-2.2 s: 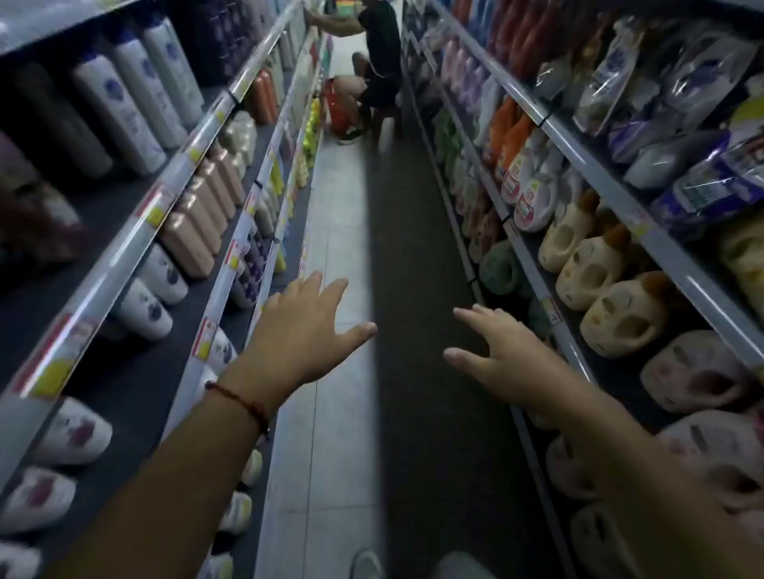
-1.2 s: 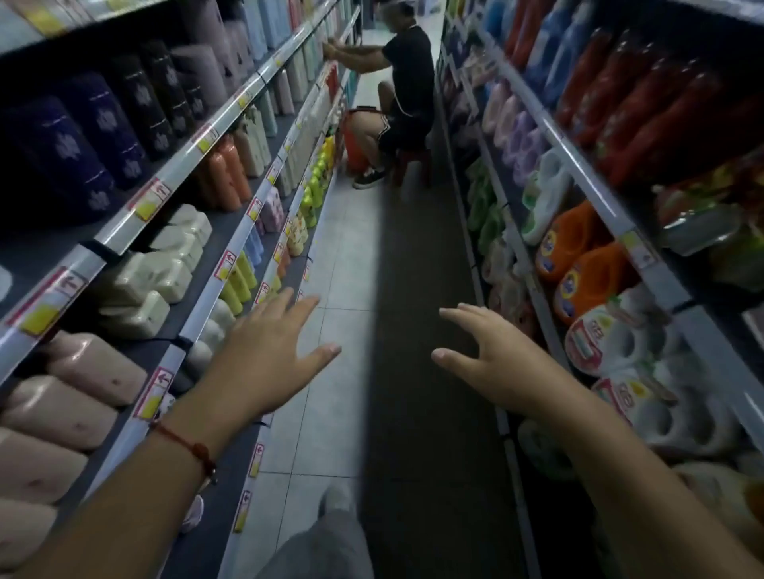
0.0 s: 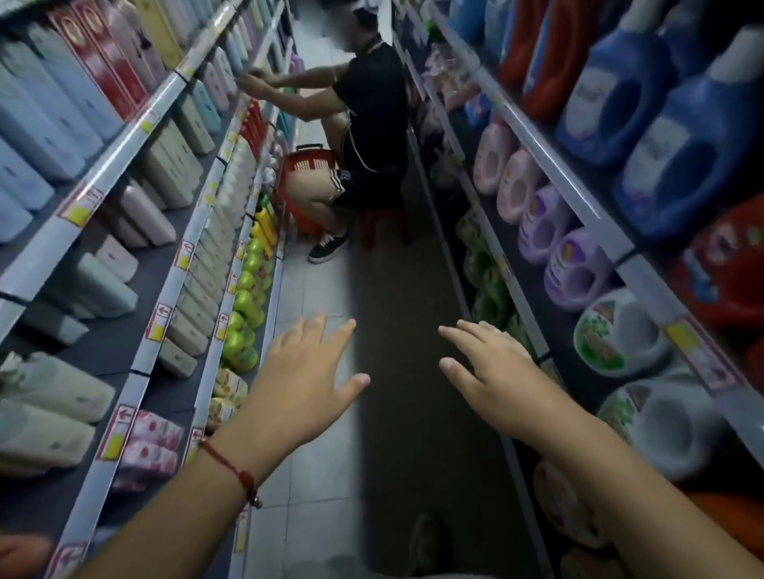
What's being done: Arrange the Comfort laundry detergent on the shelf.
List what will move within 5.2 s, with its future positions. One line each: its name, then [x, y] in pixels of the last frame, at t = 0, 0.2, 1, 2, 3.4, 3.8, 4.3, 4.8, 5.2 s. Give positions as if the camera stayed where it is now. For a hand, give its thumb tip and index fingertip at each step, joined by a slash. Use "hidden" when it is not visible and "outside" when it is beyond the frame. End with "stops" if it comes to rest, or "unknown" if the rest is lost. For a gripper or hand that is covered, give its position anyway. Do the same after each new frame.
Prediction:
left hand: [368, 369]/[351, 310] [318, 286]/[294, 246] outside outside outside outside outside outside outside
right hand: [440, 354]/[439, 316] [394, 261]/[388, 234] outside outside outside outside outside outside outside

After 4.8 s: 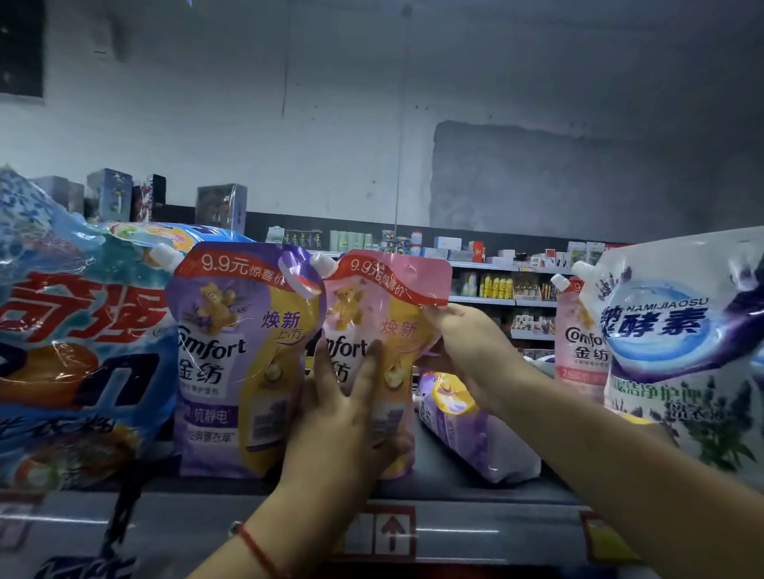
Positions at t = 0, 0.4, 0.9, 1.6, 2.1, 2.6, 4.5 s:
purple Comfort pouch: [477, 430] [477, 430] [477, 430] [481, 412] [479, 398] [492, 355] [465, 365]
pink Comfort pouch: [584, 451] [584, 451] [584, 451] [584, 451] [584, 451] [584, 451] [606, 441]
left hand: [412, 427]/[381, 335] [409, 438]/[378, 348] [529, 440]/[501, 353] [486, 459]/[487, 389] [493, 448]/[503, 378] [546, 456]/[543, 436] [623, 456]/[608, 428]
right hand: [427, 304]/[406, 321] [426, 335]/[425, 344] [484, 367]/[527, 398] [433, 336]/[459, 373] [460, 344]/[469, 363] [488, 291]/[494, 306] [575, 406]/[597, 420]

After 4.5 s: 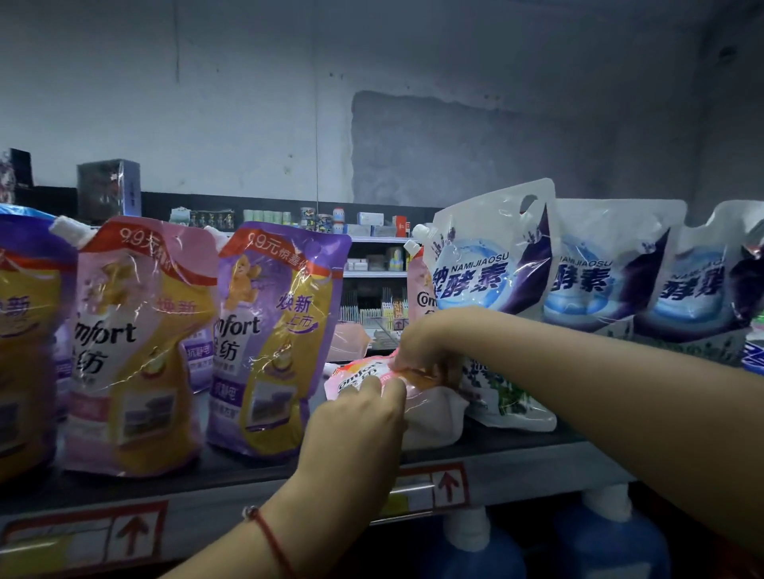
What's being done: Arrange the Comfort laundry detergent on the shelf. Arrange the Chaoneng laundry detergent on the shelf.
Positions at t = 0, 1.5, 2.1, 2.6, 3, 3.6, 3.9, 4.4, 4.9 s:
pink Comfort pouch: [406, 400] [388, 337] [393, 328] [396, 320] [388, 347] stops
white and green floral Chaoneng pouch: hidden hidden outside outside outside outside outside outside [751, 351]
left hand: [409, 412]/[403, 387] [427, 365]/[359, 305] [418, 408]/[395, 315] [421, 447]/[401, 358] [718, 467]/[630, 368] outside outside outside outside
right hand: [401, 368]/[423, 379] [359, 275]/[379, 275] [423, 303]/[427, 309] [459, 361]/[455, 329] [750, 469]/[711, 367] outside outside [744, 332]/[720, 321] [746, 314]/[758, 316]

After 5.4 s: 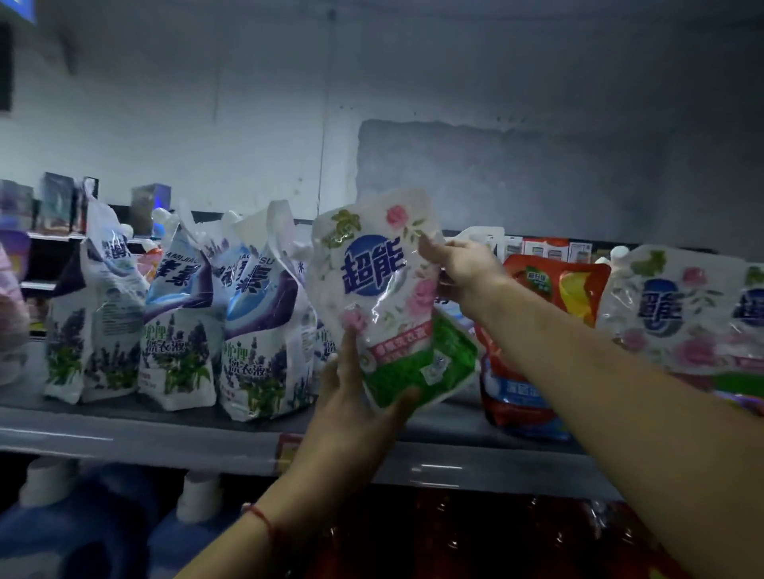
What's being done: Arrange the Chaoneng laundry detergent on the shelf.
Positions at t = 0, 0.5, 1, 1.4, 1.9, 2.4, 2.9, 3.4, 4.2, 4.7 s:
white and green floral Chaoneng pouch: [388, 304] [387, 331] [383, 329] [387, 327] [387, 327] hidden hidden hidden hidden hidden
red OMO pouch: outside outside outside outside outside outside outside [763, 401] outside outside
left hand: [420, 389]/[351, 313] [376, 412]/[354, 319] [380, 421]/[353, 332] [438, 470]/[418, 408] [735, 531]/[700, 427] outside outside outside/[740, 394] outside outside
right hand: [411, 238]/[415, 254] [427, 313]/[422, 319] [415, 335]/[425, 334] [459, 465]/[471, 395] outside outside outside outside outside outside

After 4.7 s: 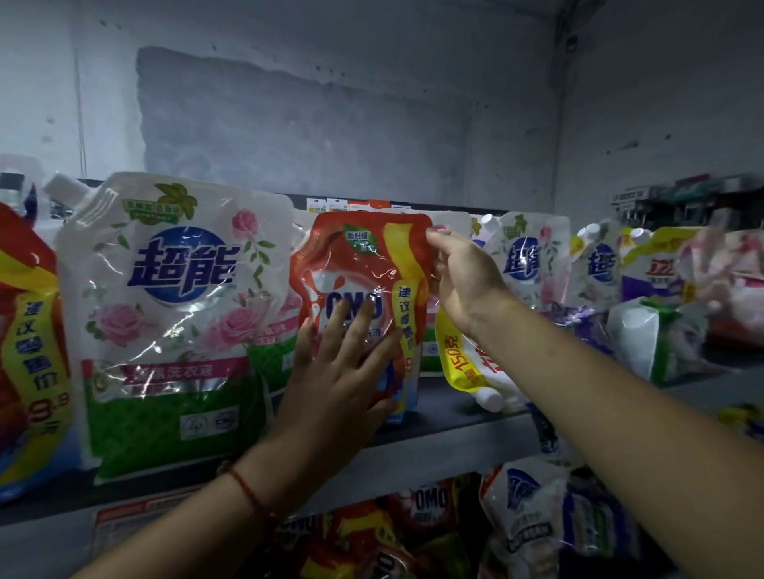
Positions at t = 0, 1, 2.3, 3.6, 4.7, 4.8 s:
red OMO pouch: [362, 313] [335, 323] stops
purple, white and yellow Liby pouch: [501, 364] [528, 349] [532, 293] [505, 302] stops
left hand: [388, 408]/[388, 329] [551, 411]/[520, 353] [606, 340]/[500, 299] [618, 460]/[554, 398] [756, 418]/[718, 357] [758, 395]/[731, 337]
right hand: [424, 230]/[408, 232] [548, 339]/[525, 298] [537, 226]/[534, 242] [658, 449]/[622, 382] outside outside

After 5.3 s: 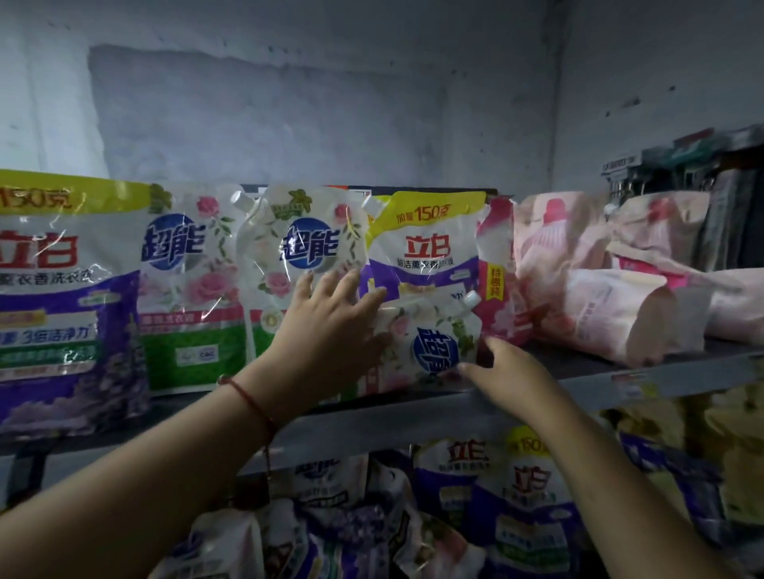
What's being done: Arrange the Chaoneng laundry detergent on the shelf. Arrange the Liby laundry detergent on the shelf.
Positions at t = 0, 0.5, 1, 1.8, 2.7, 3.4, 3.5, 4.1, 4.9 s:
white and green floral Chaoneng pouch: [400, 346] [398, 343] [373, 293] [322, 299] [312, 301] [312, 301] [312, 301] [312, 301] hidden
pale pink detergent pouch: [606, 314] [606, 314] [606, 314] [606, 314] [606, 314] [613, 310] [607, 315] [602, 312] [572, 240]
left hand: [391, 334]/[382, 280] [355, 313]/[341, 315] [293, 295]/[292, 305] [321, 394]/[282, 291] [539, 369]/[524, 295] [652, 333]/[606, 280] [644, 338]/[606, 280] [638, 349]/[609, 287] [635, 315]/[587, 237]
right hand: [456, 362]/[469, 343] [463, 345]/[469, 343] [411, 210]/[422, 221] [319, 227]/[301, 163] [611, 377]/[606, 311] [583, 262]/[600, 272] [571, 265]/[577, 264] [566, 259]/[573, 268] [603, 204]/[617, 234]

